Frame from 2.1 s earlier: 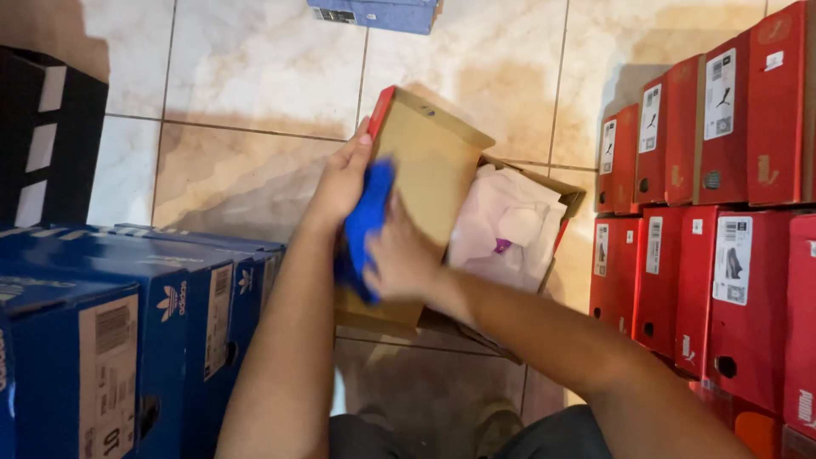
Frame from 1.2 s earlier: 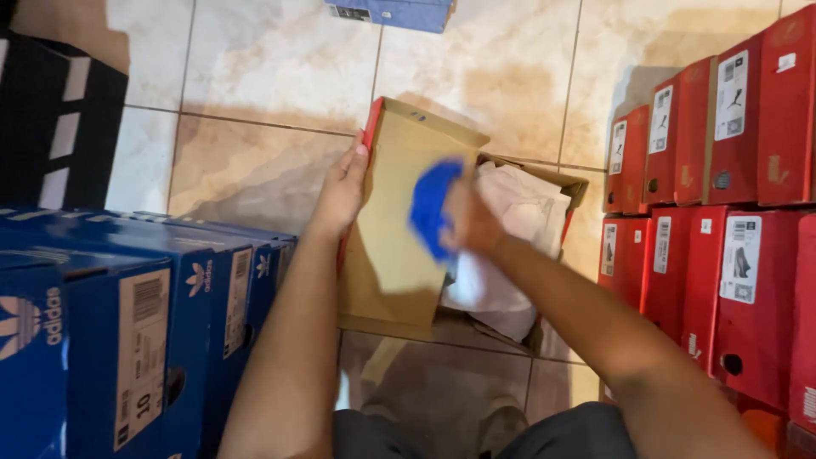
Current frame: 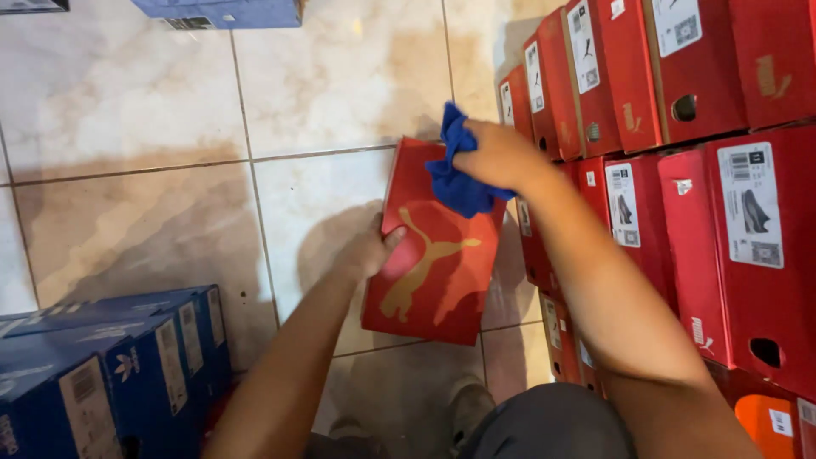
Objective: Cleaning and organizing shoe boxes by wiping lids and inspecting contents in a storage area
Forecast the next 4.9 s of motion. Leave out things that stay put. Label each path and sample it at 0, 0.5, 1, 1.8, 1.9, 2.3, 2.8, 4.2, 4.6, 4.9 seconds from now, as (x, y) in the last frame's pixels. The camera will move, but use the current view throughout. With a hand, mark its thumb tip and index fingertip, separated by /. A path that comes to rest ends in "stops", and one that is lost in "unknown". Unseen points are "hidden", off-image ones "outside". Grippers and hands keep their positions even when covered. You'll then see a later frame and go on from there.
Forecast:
red shoe box with gold Puma logo: (437, 245) (388, 226) (377, 233) outside hidden hidden outside outside stops
blue cleaning cloth: (459, 172) (487, 207) (458, 210) outside outside outside outside outside hidden hidden
left hand: (406, 226)/(383, 212) (306, 176)/(273, 174) (303, 223)/(294, 244) unknown
right hand: (458, 163)/(460, 136) (465, 193)/(475, 169) (450, 179)/(459, 167) outside outside outside outside unknown

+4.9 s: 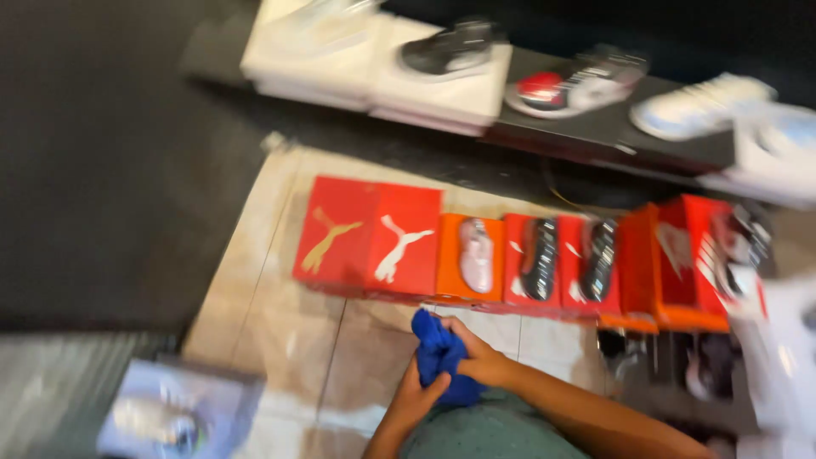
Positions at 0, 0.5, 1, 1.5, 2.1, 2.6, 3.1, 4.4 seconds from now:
blue cleaning cloth: (441, 360) (586, 327) (774, 410) outside outside outside outside outside
left hand: (445, 377)/(434, 343) (560, 335)/(555, 305) (761, 395)/(762, 387) outside outside outside outside outside
right hand: (450, 366)/(437, 329) (595, 353)/(600, 313) (801, 422)/(799, 407) outside outside outside outside outside

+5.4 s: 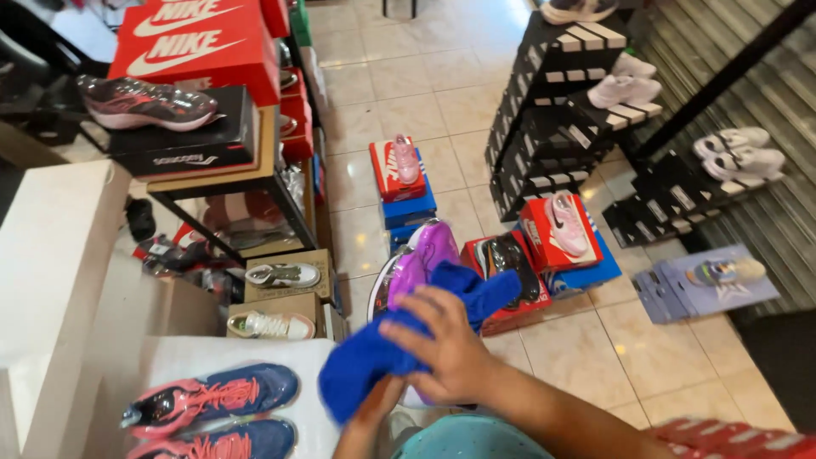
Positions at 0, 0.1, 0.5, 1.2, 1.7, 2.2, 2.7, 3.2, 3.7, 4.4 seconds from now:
blue cleaning cloth: (395, 344) (412, 334) (418, 337) (560, 270) (565, 298) (560, 288) (583, 327) (532, 324) (550, 301) (604, 254)
pair of purple plastic-wrapped sneakers: (418, 274) (426, 312) (434, 281) (560, 316) (575, 301) (555, 320) (561, 320) (532, 274) (556, 327) (557, 339)
left hand: (427, 365)/(421, 333) (426, 370)/(424, 327) (423, 366)/(421, 338) (538, 349)/(541, 311) (557, 351)/(527, 280) (531, 329)/(522, 281) (549, 365)/(554, 301) (509, 329)/(505, 312) (533, 347)/(518, 294) (529, 369)/(517, 330)
right hand: (403, 363)/(394, 313) (425, 346)/(412, 316) (399, 381)/(383, 352) (554, 280)/(574, 251) (558, 314)/(581, 283) (568, 353)/(550, 320) (609, 334)/(574, 303) (532, 355)/(537, 326) (551, 324)/(569, 286) (595, 301)/(610, 260)

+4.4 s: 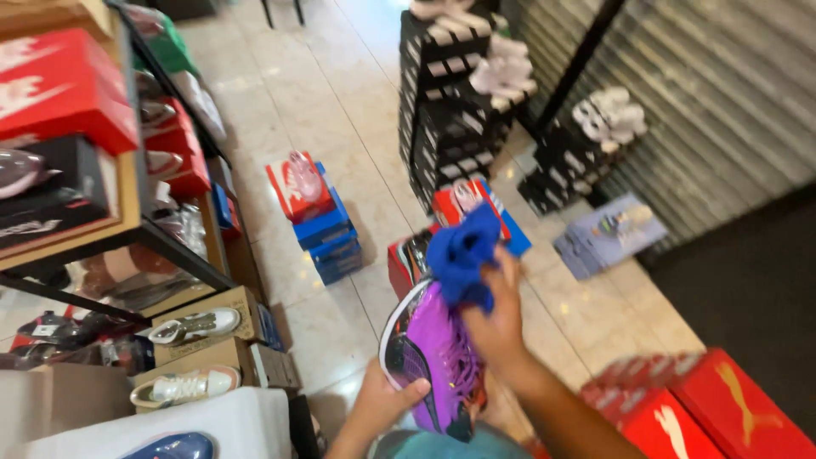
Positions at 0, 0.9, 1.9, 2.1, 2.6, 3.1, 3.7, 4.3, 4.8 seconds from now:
blue cleaning cloth: (463, 255) (436, 248) (429, 289) (405, 315) (407, 332) (447, 351) (422, 338) (467, 262) (520, 261)
pair of purple plastic-wrapped sneakers: (433, 351) (417, 340) (404, 302) (416, 278) (376, 265) (360, 281) (403, 295) (433, 332) (430, 322)
left hand: (421, 384)/(411, 343) (402, 367)/(400, 339) (395, 341)/(396, 323) (383, 326)/(385, 306) (365, 316)/(365, 298) (338, 317)/(347, 294) (400, 346)/(396, 320) (415, 369)/(412, 329) (364, 346)/(393, 314)
right hand: (464, 303)/(468, 260) (432, 281)/(437, 235) (430, 330)/(425, 277) (400, 379)/(383, 345) (410, 365)/(392, 325) (446, 336)/(444, 297) (441, 330)/(430, 281) (470, 272)/(484, 222) (477, 307)/(489, 249)

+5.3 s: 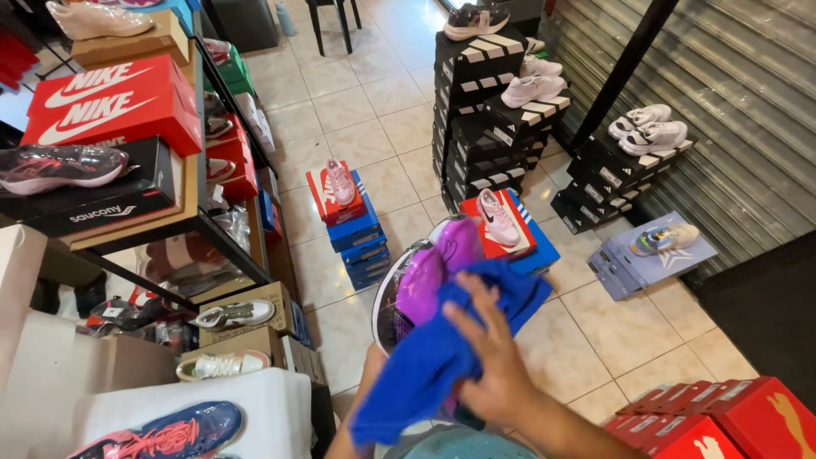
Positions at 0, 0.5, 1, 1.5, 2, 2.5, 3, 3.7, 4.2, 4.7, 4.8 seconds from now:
blue cleaning cloth: (440, 347) (423, 334) (460, 343) (481, 329) (522, 304) (466, 221) (422, 341) (528, 258) (434, 310) (409, 324) (409, 317)
pair of purple plastic-wrapped sneakers: (427, 300) (429, 347) (431, 315) (420, 291) (359, 279) (400, 306) (365, 282) (433, 295) (395, 304) (425, 323) (428, 325)
left hand: (426, 363)/(425, 333) (409, 415)/(436, 359) (432, 372)/(405, 302) (422, 349)/(415, 331) (335, 335)/(330, 299) (369, 345)/(371, 313) (363, 342)/(364, 314) (379, 308)/(384, 266) (335, 397)/(396, 336) unknown
right hand: (439, 362)/(445, 299) (429, 346)/(438, 288) (430, 375)/(425, 329) (439, 345)/(444, 298) (479, 310)/(455, 289) (456, 252)/(443, 241) (438, 337)/(429, 289) (503, 290)/(474, 281) (435, 328)/(422, 263) (409, 392)/(365, 343) (424, 340)/(394, 291)

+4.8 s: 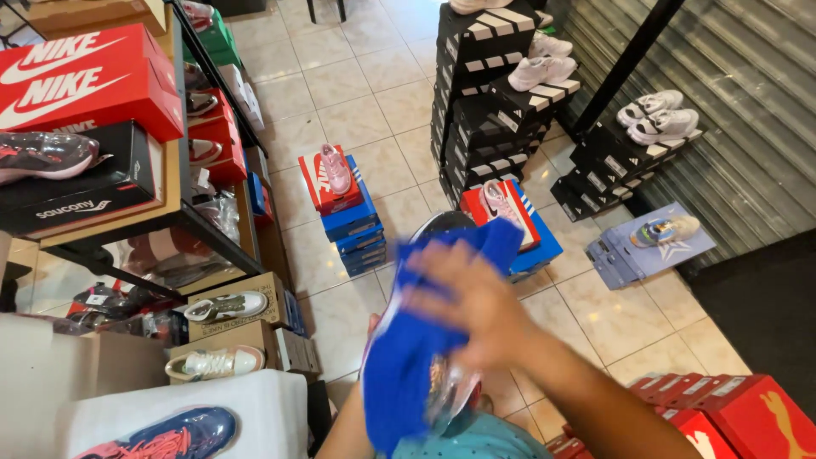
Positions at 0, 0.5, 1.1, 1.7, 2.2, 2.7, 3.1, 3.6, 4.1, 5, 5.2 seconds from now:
blue cleaning cloth: (421, 325) (436, 226) (424, 336) (416, 375) (559, 315) outside outside outside outside outside outside
pair of purple plastic-wrapped sneakers: (431, 319) (428, 332) (402, 288) (428, 306) (512, 361) (780, 383) (794, 447) outside outside outside outside
left hand: (380, 323)/(423, 318) (393, 308)/(407, 291) (356, 325)/(373, 301) (380, 330)/(394, 305) (485, 343)/(493, 313) (808, 409)/(808, 356) outside outside outside outside outside
right hand: (437, 348)/(406, 297) (456, 271)/(452, 219) (426, 386)/(411, 347) (402, 436)/(377, 390) (563, 372)/(589, 329) (743, 446)/(709, 401) outside/(767, 447) outside outside outside/(815, 440) outside

